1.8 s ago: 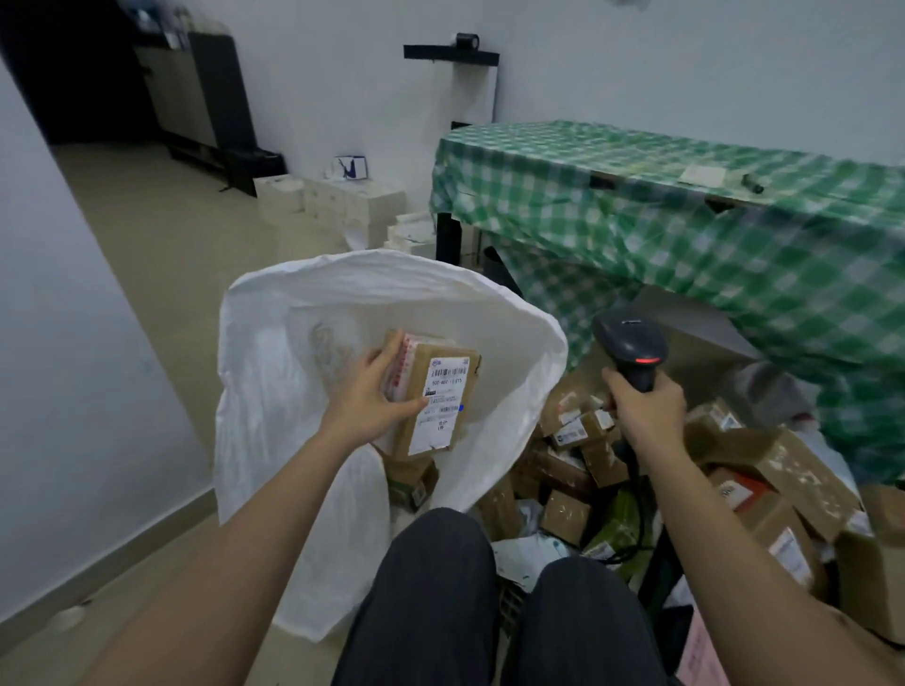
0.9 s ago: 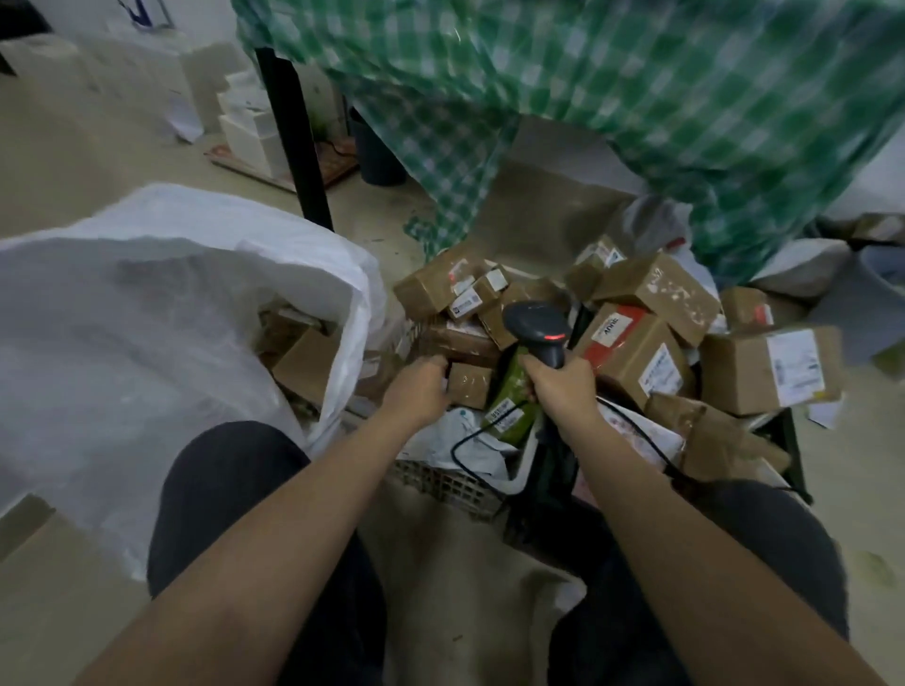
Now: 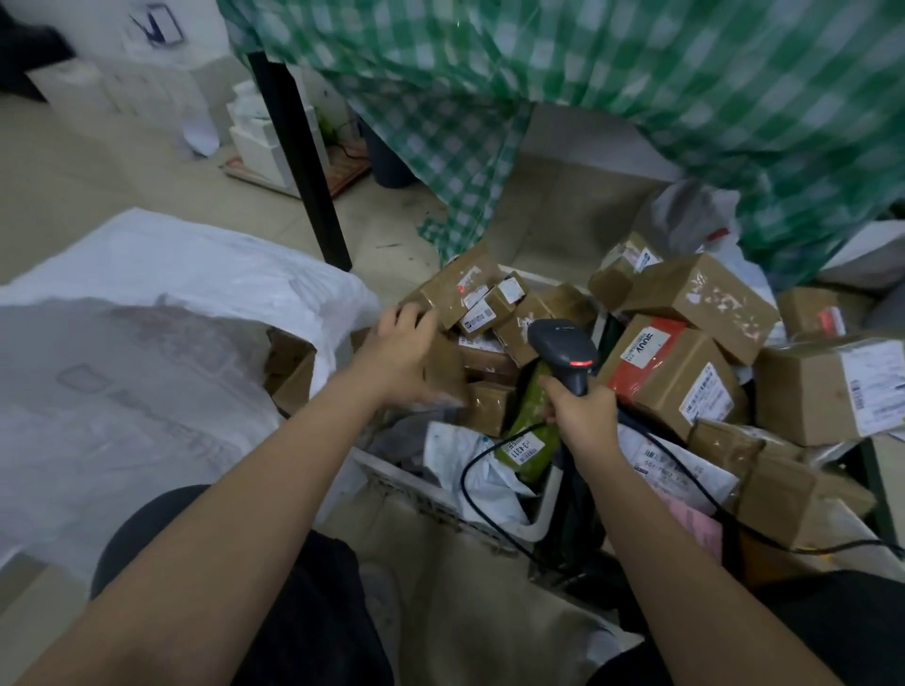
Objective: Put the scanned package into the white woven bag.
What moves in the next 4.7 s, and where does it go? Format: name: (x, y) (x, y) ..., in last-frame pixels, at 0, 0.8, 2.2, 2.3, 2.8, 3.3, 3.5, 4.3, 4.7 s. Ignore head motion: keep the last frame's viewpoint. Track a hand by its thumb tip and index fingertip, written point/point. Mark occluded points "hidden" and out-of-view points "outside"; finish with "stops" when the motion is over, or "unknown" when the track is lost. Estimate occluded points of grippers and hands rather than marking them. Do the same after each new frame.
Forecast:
black barcode scanner: (564, 352) (604, 344) (555, 376) (553, 375) (620, 349) (386, 313) (259, 294) (245, 188) (435, 280)
white woven bag: (163, 375) (163, 375) (163, 375) (163, 375) (163, 375) (163, 375) (163, 375) (173, 399) (172, 394)
flat cardboard box with white label: (420, 371) (508, 413) (482, 353) (483, 354) (487, 374) (258, 459) (153, 443) (263, 403) (263, 403)
left hand: (450, 397)/(439, 309) (483, 382)/(476, 386) (484, 372)/(463, 344) (484, 374)/(462, 345) (472, 398)/(457, 361) (170, 547)/(149, 459) (73, 508)/(52, 455) (197, 345)/(195, 312) (299, 387)/(285, 341)
right hand: (541, 378)/(549, 393) (562, 380)/(579, 371) (544, 419)/(559, 434) (544, 421)/(559, 434) (579, 383)/(590, 390) (340, 372)/(387, 353) (220, 371)/(277, 330) (211, 252)/(259, 228) (401, 333)/(431, 326)

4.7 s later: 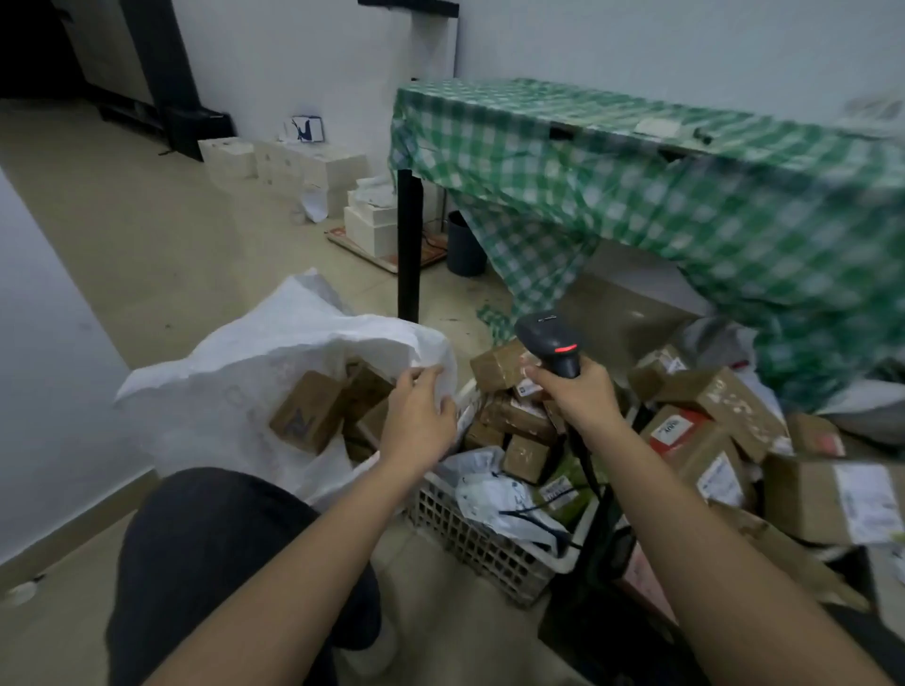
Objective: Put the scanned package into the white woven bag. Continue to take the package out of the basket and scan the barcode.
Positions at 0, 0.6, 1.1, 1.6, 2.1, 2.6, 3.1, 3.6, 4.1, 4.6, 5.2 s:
black barcode scanner: (549, 342) (609, 438) (607, 428) (605, 424) (535, 467) (560, 460) (543, 494) (544, 494) (567, 480) (549, 394) (378, 328)
long narrow cardboard box: (525, 458) (528, 462) (532, 460) (517, 443) (496, 484) (501, 479) (510, 478) (512, 476) (510, 476) (440, 450) (238, 396)
left hand: (448, 391)/(440, 361) (537, 463)/(529, 445) (555, 459)/(515, 440) (507, 457)/(481, 412) (457, 548)/(453, 478) (467, 540)/(450, 482) (473, 541)/(457, 473) (476, 538)/(458, 474) (479, 538)/(454, 485) (403, 516)/(374, 436) (183, 483)/(134, 412)
right hand: (521, 371)/(536, 372) (594, 465)/(601, 472) (595, 448)/(599, 459) (589, 446)/(598, 457) (521, 486)/(530, 492) (553, 486)/(563, 496) (546, 527)/(561, 541) (551, 528)/(567, 537) (558, 510)/(570, 525) (527, 421)/(536, 437) (345, 355)/(368, 360)

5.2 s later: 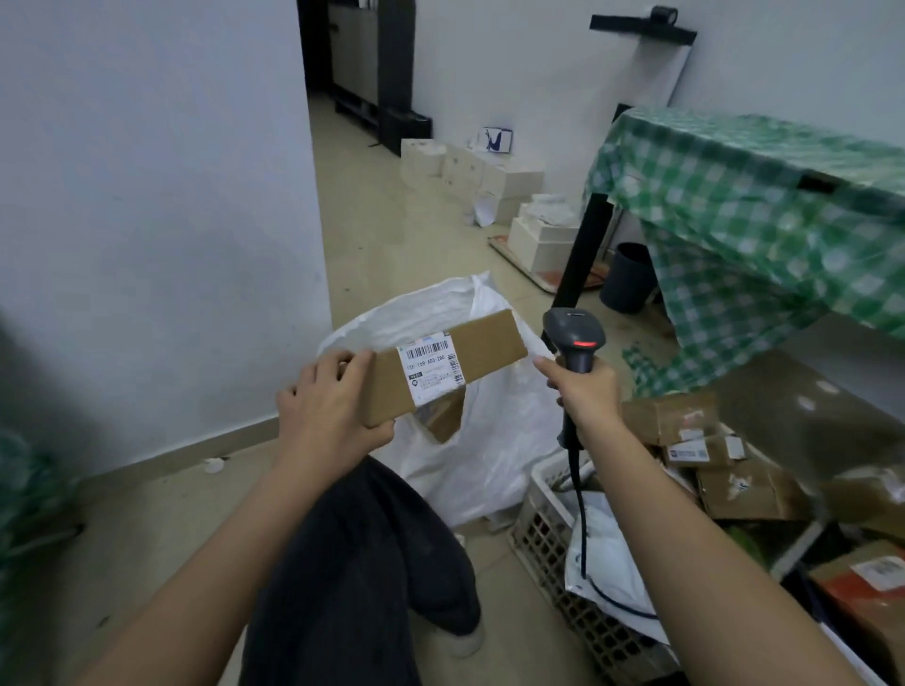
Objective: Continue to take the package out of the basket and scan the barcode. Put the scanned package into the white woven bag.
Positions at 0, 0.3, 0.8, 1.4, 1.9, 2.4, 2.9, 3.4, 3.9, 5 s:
black barcode scanner: (574, 339) (550, 333) (579, 330) (507, 312) (624, 286) (655, 284) (667, 297) (689, 323) (673, 280) (746, 276)
white woven bag: (460, 410) (460, 410) (460, 410) (447, 399) (497, 374) (507, 359) (516, 367) (516, 378) (529, 377) (540, 368)
long narrow cardboard box: (438, 365) (446, 327) (447, 336) (378, 346) (468, 304) (534, 291) (542, 306) (606, 374) stops
left hand: (389, 424)/(369, 354) (416, 374)/(385, 324) (397, 379)/(388, 330) (326, 390)/(316, 338) (428, 345)/(416, 304) (501, 327)/(489, 287) (505, 344)/(495, 301) (508, 338)/(492, 310) (507, 288)/(498, 295) (531, 243)/(520, 240)
right hand: (536, 356)/(555, 366) (517, 354)/(536, 357) (547, 341)/(561, 347) (499, 338)/(508, 330) (591, 310)/(602, 304) (604, 275)/(642, 298) (629, 317)/(658, 303) (648, 342)/(676, 328) (644, 302)/(659, 291) (704, 307)/(735, 298)

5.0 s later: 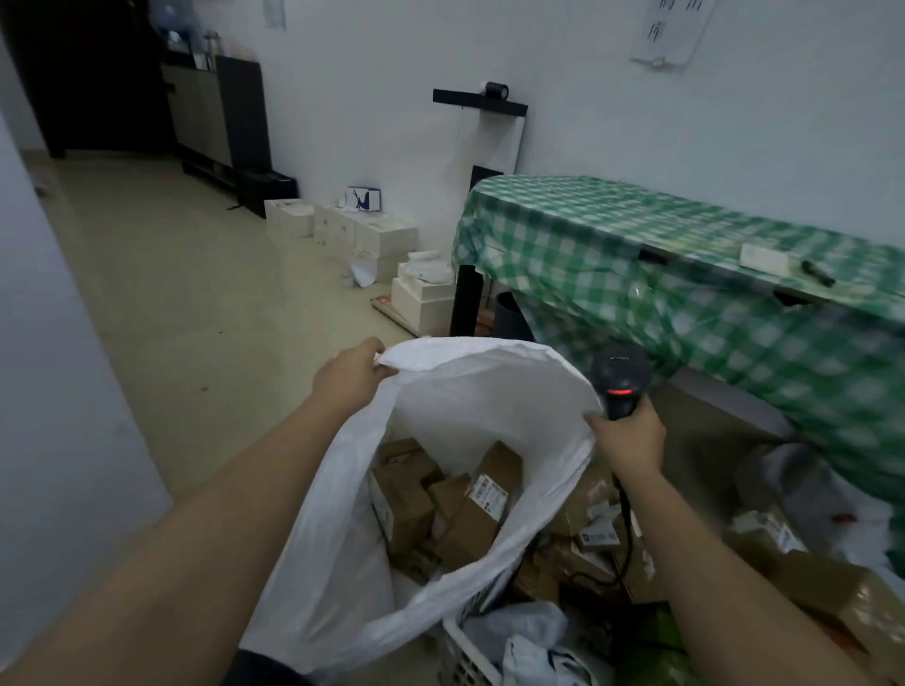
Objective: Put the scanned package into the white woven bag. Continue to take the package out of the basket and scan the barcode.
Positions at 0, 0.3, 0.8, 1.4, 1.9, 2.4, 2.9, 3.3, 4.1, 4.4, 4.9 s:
black barcode scanner: (621, 378) (639, 404) (733, 582) outside (668, 642) (711, 617) (749, 652) (769, 619) (700, 668) outside outside
white woven bag: (431, 495) (437, 498) (415, 480) stops
white plastic mailer: (544, 665) (544, 665) (544, 665) outside (570, 654) (590, 632) (594, 592) (597, 630) outside outside outside
left hand: (392, 364)/(380, 358) (440, 378)/(420, 346) (611, 544)/(610, 516) outside (561, 614)/(555, 615) (547, 603)/(546, 599) (524, 539)/(529, 536) (501, 579)/(479, 555) outside outside outside
right hand: (588, 416)/(615, 399) (601, 434)/(629, 422) (707, 613)/(720, 617) outside outside/(643, 656) (655, 634)/(668, 631) (679, 657)/(704, 650) (690, 628)/(721, 616) outside outside outside

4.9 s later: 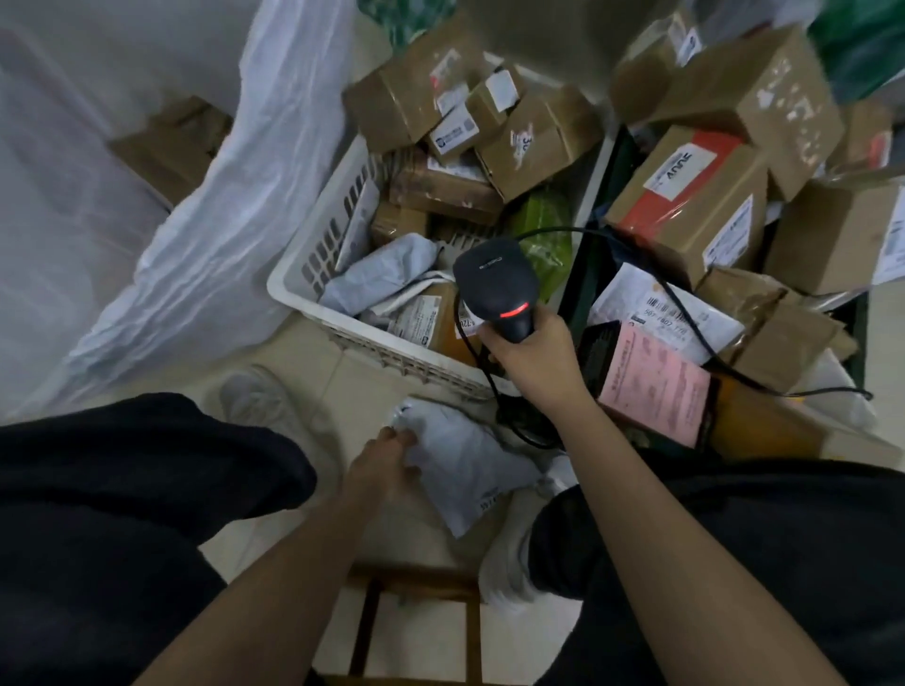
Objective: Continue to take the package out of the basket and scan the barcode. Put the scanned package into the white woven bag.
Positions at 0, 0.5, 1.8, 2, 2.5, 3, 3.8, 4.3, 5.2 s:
black barcode scanner: (496, 287) (462, 299) (620, 152) (553, 187) (503, 270) (532, 269) (381, 360) (411, 305) (378, 148)
white plastic mailer: (460, 460) (446, 474) hidden (248, 312) (386, 348) (382, 345) (332, 338) (300, 355) (57, 20)
left hand: (421, 465)/(416, 434) (407, 455)/(383, 441) (284, 254)/(298, 260) (399, 340)/(394, 338) (338, 325)/(288, 312) (287, 304)/(281, 304) (249, 298)/(239, 304) (224, 309)/(219, 314) outside
right hand: (483, 330)/(496, 324) (452, 339)/(464, 337) (542, 172)/(561, 162) (469, 247)/(492, 232) (478, 333)/(486, 313) (519, 311)/(532, 309) (400, 400)/(424, 414) (402, 357)/(419, 369) (350, 210)/(378, 230)

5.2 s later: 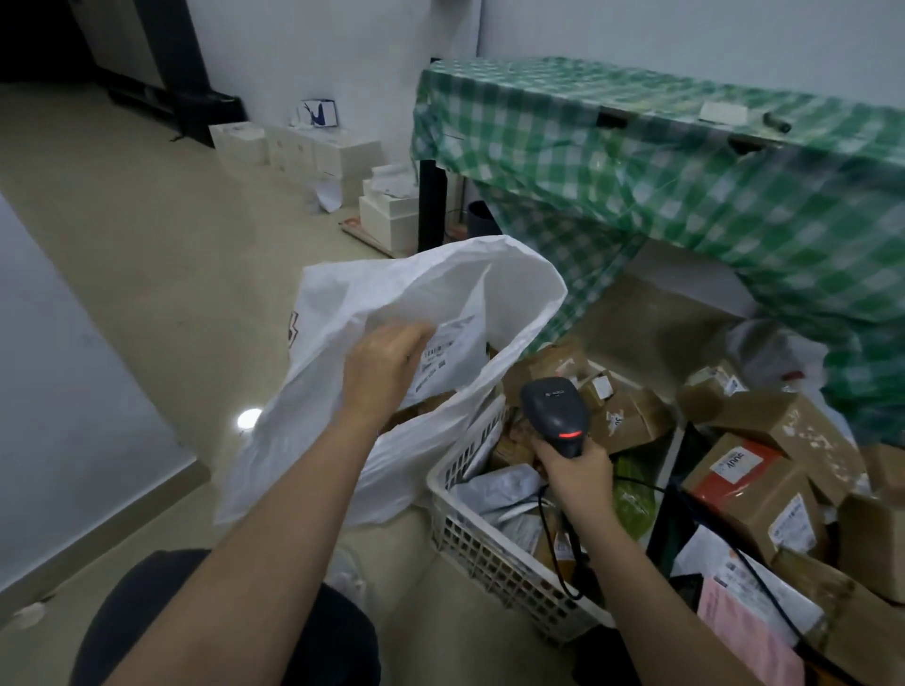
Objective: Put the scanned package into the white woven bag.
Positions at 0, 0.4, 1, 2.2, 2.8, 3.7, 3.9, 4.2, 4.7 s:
black barcode scanner: (556, 414) (586, 429) (669, 461) (732, 452) (876, 498) (739, 453) (712, 446) (691, 444) (647, 456)
white plastic mailer: (450, 351) (477, 337) hidden hidden hidden hidden hidden hidden hidden
green wrapped package: (633, 495) (633, 495) (633, 495) (652, 495) (692, 515) (662, 451) (638, 457) (594, 439) (582, 423)
left hand: (424, 338)/(425, 335) (433, 355)/(430, 357) (572, 461)/(571, 451) (653, 506)/(628, 444) (640, 455)/(621, 421) (629, 460)/(579, 450) (607, 453)/(575, 427) (575, 442)/(538, 419) (569, 432)/(528, 398)
right hand: (534, 440)/(546, 454) (565, 453)/(574, 466) (641, 482)/(648, 493) (689, 460)/(695, 465) (815, 487)/(823, 486) (688, 466)/(711, 455) (671, 468)/(685, 451) (657, 463)/(673, 478) (628, 490)/(652, 517)

